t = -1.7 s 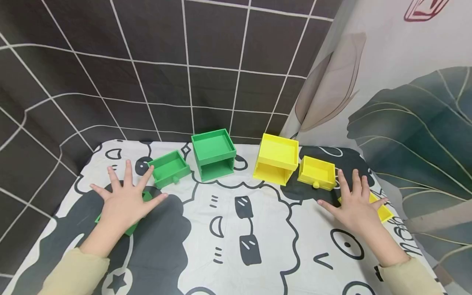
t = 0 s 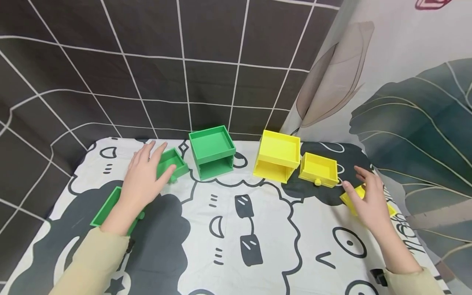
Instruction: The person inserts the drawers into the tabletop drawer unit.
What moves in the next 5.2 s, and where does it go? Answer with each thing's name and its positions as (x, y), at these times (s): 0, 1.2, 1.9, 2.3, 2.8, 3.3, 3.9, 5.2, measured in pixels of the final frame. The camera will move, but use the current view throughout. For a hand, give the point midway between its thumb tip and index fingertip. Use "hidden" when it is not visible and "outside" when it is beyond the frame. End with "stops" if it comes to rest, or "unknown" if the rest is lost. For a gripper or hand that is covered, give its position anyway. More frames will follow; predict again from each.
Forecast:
yellow drawer with knob: (319, 170) (319, 170) (319, 170) (319, 170) (319, 170) (319, 168) (320, 169) (314, 181)
left hand: (172, 155) (252, 143) (273, 138) (272, 137) (270, 138) (268, 140) (266, 141) (263, 140)
right hand: (356, 174) (332, 181) (329, 186) (329, 185) (329, 181) (326, 178) (326, 178) (325, 195)

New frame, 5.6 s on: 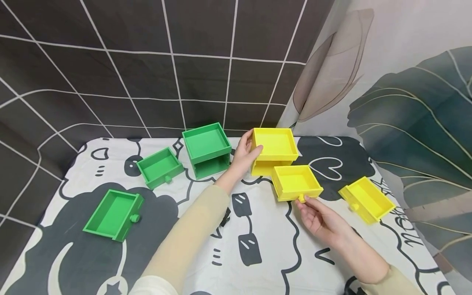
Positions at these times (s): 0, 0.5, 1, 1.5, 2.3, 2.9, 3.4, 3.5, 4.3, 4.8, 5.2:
yellow drawer with knob: (296, 182) (279, 180) (279, 175) (277, 171) (275, 163) stops
right hand: (308, 196) (291, 195) (289, 189) (286, 184) (280, 172) (279, 165) (282, 167) (283, 168) (301, 185) (315, 194) (326, 201)

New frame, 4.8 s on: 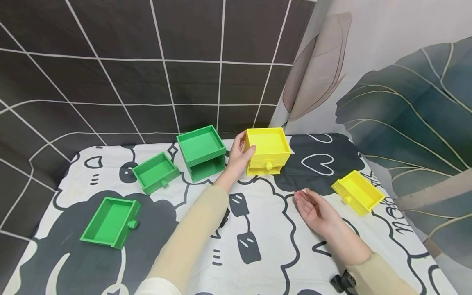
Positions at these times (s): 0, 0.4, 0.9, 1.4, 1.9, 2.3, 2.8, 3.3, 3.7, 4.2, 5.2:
yellow drawer with knob: (358, 193) (358, 193) (358, 193) (358, 193) (358, 193) (359, 192) (358, 191) (357, 191) (355, 192) (350, 192) (323, 185)
right hand: (308, 190) (319, 196) (333, 200) (343, 202) (351, 200) (355, 198) (355, 196) (355, 197) (355, 198) (352, 199) (327, 198)

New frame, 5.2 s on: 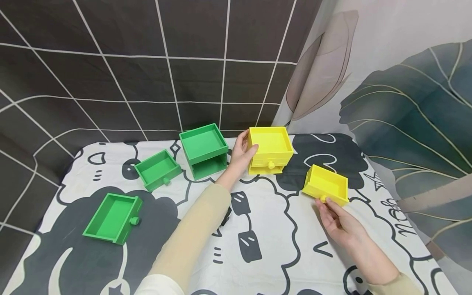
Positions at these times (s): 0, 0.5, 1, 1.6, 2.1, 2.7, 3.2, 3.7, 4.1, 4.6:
yellow drawer with knob: (326, 185) (311, 183) (302, 183) (294, 187) (285, 186) (273, 185) (271, 182) (271, 179) stops
right hand: (330, 199) (317, 197) (307, 197) (300, 203) (291, 203) (280, 201) (277, 197) (278, 194) (278, 193) (276, 191)

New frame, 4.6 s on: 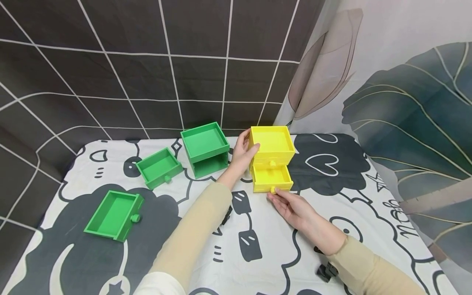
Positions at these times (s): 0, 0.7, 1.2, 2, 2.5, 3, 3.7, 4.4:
yellow drawer with knob: (271, 176) (272, 176) (272, 174) (269, 166) (268, 167) (275, 166) stops
right hand: (277, 190) (276, 187) (278, 182) (274, 170) (273, 171) (277, 173) (274, 171) (261, 166)

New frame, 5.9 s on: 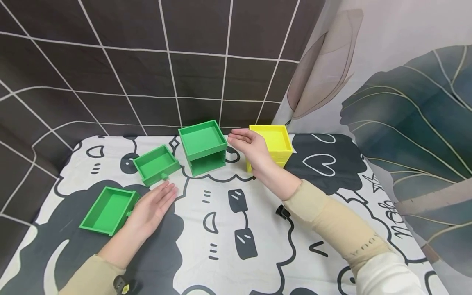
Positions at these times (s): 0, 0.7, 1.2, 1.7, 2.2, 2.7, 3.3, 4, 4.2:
green drawer with knob: (156, 165) (156, 165) (156, 165) (157, 164) (156, 164) (156, 165) (155, 167) (162, 180) (164, 182)
left hand: (168, 185) (165, 181) (164, 177) (167, 176) (168, 175) (168, 174) (166, 177) (169, 193) (170, 196)
right hand: (232, 135) (222, 129) (218, 126) (217, 125) (218, 126) (221, 129) (222, 132) stops

